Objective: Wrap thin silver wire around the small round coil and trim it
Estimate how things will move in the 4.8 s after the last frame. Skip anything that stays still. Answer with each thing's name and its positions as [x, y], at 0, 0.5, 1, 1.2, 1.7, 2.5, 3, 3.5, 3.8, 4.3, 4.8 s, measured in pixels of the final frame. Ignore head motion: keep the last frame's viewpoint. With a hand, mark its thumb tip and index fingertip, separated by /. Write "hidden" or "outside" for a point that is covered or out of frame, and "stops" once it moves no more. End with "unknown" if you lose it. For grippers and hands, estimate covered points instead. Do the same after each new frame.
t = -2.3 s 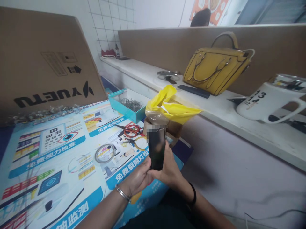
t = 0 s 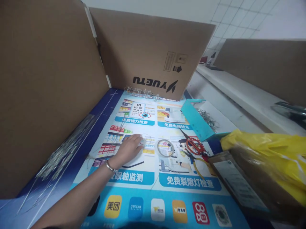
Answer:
left hand: [142, 146]/[144, 139] [143, 146]/[145, 139] [143, 145]/[144, 139] [143, 145]/[144, 136] [143, 146]/[144, 135] [117, 137]/[113, 136] [114, 134]/[113, 136] [114, 133]/[113, 135] [113, 136]/[113, 136] stops

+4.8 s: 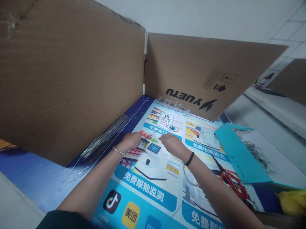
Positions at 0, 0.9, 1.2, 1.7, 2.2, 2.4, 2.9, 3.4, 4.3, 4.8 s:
small bunch of straight silver wires: [151, 138] [153, 113] [143, 111] [157, 122] [160, 126] [162, 124] [168, 141] [181, 136] [180, 141] [174, 139]
left hand: [139, 139]/[138, 142] [142, 126]/[145, 124] [146, 123]/[148, 117] [151, 132]/[152, 133] [155, 135]/[155, 137] [155, 136]/[156, 138] [160, 139]/[162, 142] [167, 150]/[168, 152] [168, 151]/[169, 153] [166, 146]/[166, 149]
right hand: [164, 141]/[161, 143] [187, 176]/[181, 165] [185, 179]/[179, 169] [187, 182]/[179, 171] [186, 176]/[180, 166] [185, 176]/[179, 166] [192, 152]/[184, 149] [198, 137]/[195, 132] [194, 138]/[190, 131] [189, 140]/[186, 137]

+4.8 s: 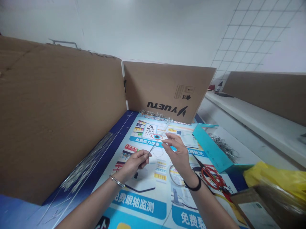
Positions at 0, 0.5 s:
small bunch of straight silver wires: [154, 146] [130, 130]
left hand: [148, 154]/[150, 157] [127, 141]/[127, 144]
right hand: [164, 144]/[162, 142] [183, 145]/[183, 147]

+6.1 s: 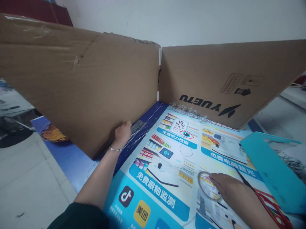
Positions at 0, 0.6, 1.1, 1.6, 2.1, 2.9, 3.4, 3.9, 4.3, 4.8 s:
straight silver wire: [139, 117] [157, 108] [185, 144] [188, 147] [189, 152] [188, 160] [189, 159] [194, 181] [201, 182] [193, 167]
thin silver wrapping wire: hidden [201, 164] [191, 167] [188, 164] [189, 160] [189, 172] [195, 173] [207, 182] [206, 181] hidden
left hand: [130, 125]/[129, 126] [159, 134]/[159, 132] [186, 165]/[186, 164] [185, 168]/[188, 169] [186, 170]/[188, 173] [185, 168]/[186, 172] [187, 171]/[188, 177] [195, 185]/[192, 189] [194, 183]/[195, 184] [183, 170]/[183, 168]
right hand: [216, 180]/[211, 179] [203, 176]/[200, 176] [187, 181]/[183, 182] [185, 180]/[178, 179] [184, 180]/[178, 179] [193, 178]/[187, 176] [202, 178]/[195, 172] [222, 182]/[215, 179] [216, 183]/[209, 181] [274, 210]/[263, 201]

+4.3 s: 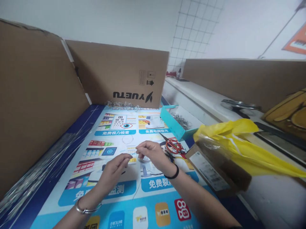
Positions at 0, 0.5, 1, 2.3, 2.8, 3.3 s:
red-handled scissors: [173, 146] [170, 144] [169, 141] [144, 171] [140, 174] [134, 179]
straight silver wire: [134, 155] [130, 147] [124, 158] [120, 161] [121, 168] [117, 174]
left hand: [128, 159]/[131, 160] [122, 156]/[124, 154] [115, 165]/[116, 163] [108, 171]/[114, 165] [106, 180]/[115, 173] [104, 184]/[113, 180]
right hand: [138, 148]/[136, 150] [174, 143]/[171, 142] [171, 143]/[169, 136] [135, 171]/[138, 172] [129, 174]/[131, 173] [124, 172]/[127, 187]

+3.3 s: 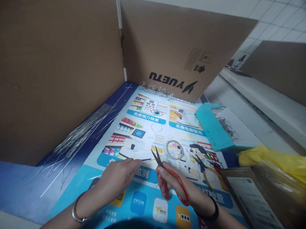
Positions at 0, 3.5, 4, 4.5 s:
red-handled scissors: [166, 176] hidden hidden [173, 183]
straight silver wire: [148, 161] [146, 168] [113, 151] [125, 150]
left hand: [136, 166]/[143, 164] [138, 174]/[138, 175] [105, 149]/[110, 150] [118, 146]/[121, 151]

